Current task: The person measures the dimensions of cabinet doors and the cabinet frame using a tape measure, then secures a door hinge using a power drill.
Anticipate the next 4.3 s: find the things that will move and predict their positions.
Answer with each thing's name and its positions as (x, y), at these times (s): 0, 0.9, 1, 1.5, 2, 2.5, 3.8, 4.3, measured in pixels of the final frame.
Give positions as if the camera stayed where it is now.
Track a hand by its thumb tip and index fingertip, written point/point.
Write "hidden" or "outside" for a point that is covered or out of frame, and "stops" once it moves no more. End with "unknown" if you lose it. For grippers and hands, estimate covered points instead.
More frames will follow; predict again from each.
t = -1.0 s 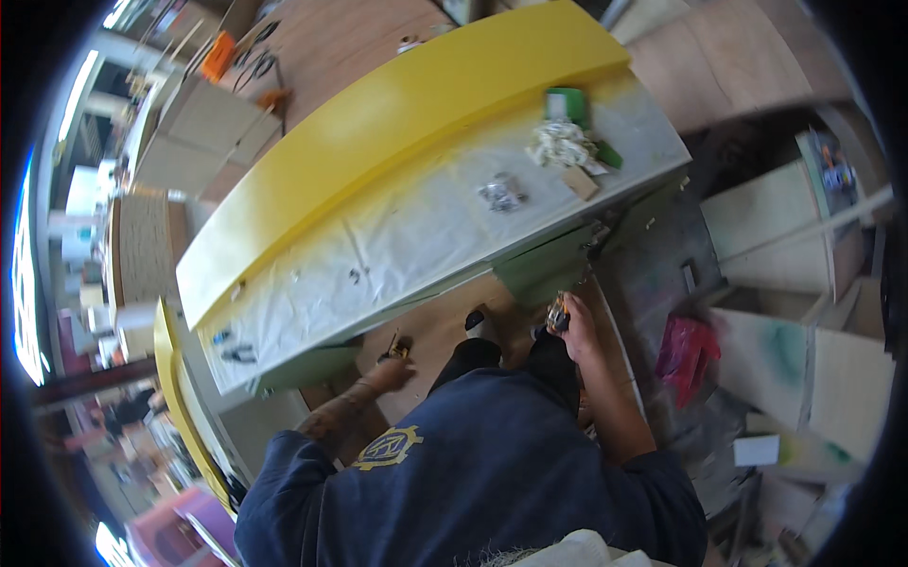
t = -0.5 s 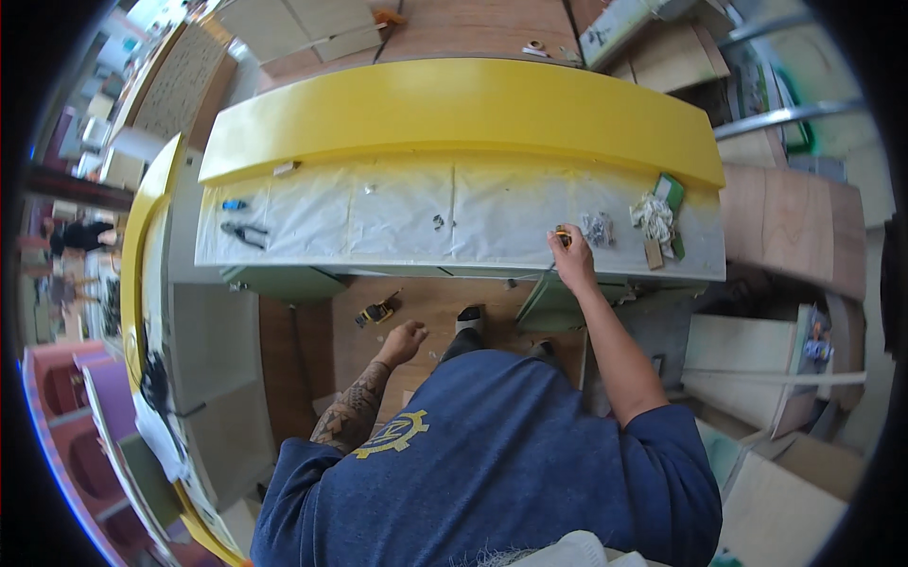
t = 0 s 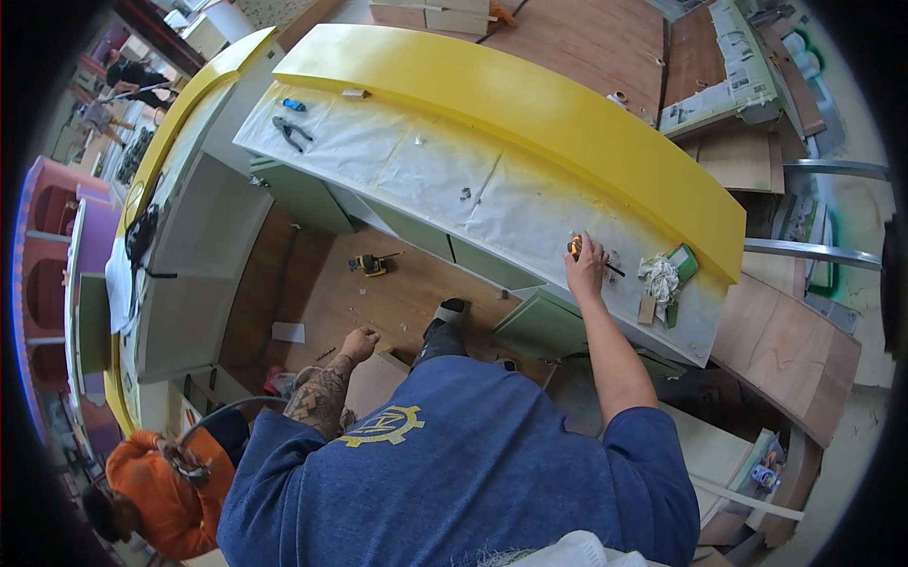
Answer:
green cabinet door: (411, 231) (411, 231) (411, 231) (403, 235) (395, 239) (379, 242) (354, 239) (353, 238)
green cabinet door: (492, 266) (492, 266) (492, 266) (485, 274) (478, 282) (490, 308) (512, 306) (512, 306)
left hand: (379, 332)/(375, 331) (389, 319)/(388, 320) (387, 302)/(386, 302) (441, 264)/(440, 234) (417, 279)/(417, 259) (385, 294)/(381, 281) (313, 264)/(333, 264) (370, 272)/(366, 251)
right hand: (565, 252)/(585, 228) (486, 303)/(487, 281) (473, 294)/(475, 266) (470, 287)/(489, 255) (459, 294)/(475, 278) (470, 321)/(480, 328) (445, 339)/(449, 338) (468, 335)/(473, 336)

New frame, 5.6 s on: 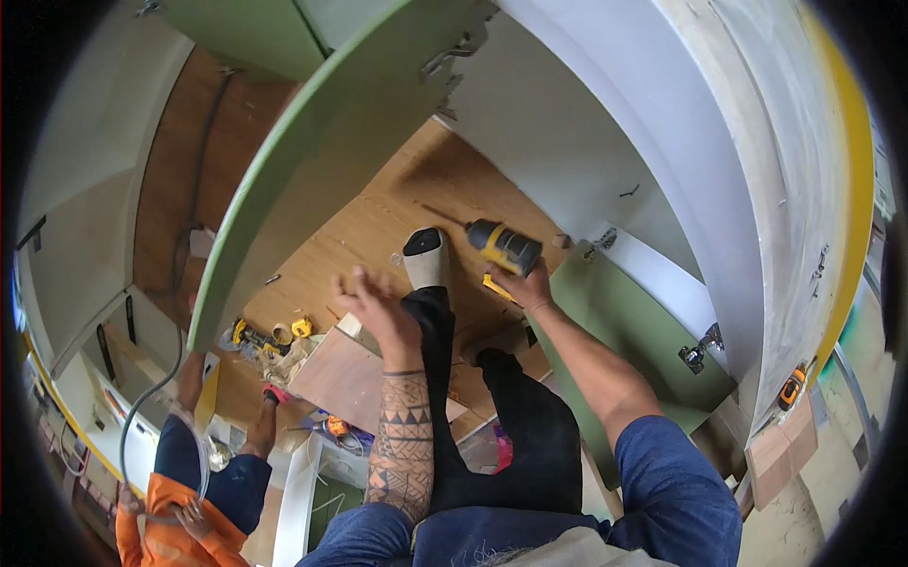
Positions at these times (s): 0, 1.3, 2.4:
green cabinet door: (319, 163) (319, 125) (324, 113)
yellow and black power drill: (505, 255) (492, 173) (489, 171)
left hand: (360, 267)/(346, 267) (247, 296)/(234, 281) (252, 293)/(237, 258)
right hand: (485, 264)/(495, 250) (484, 155)/(482, 157) (484, 154)/(482, 157)

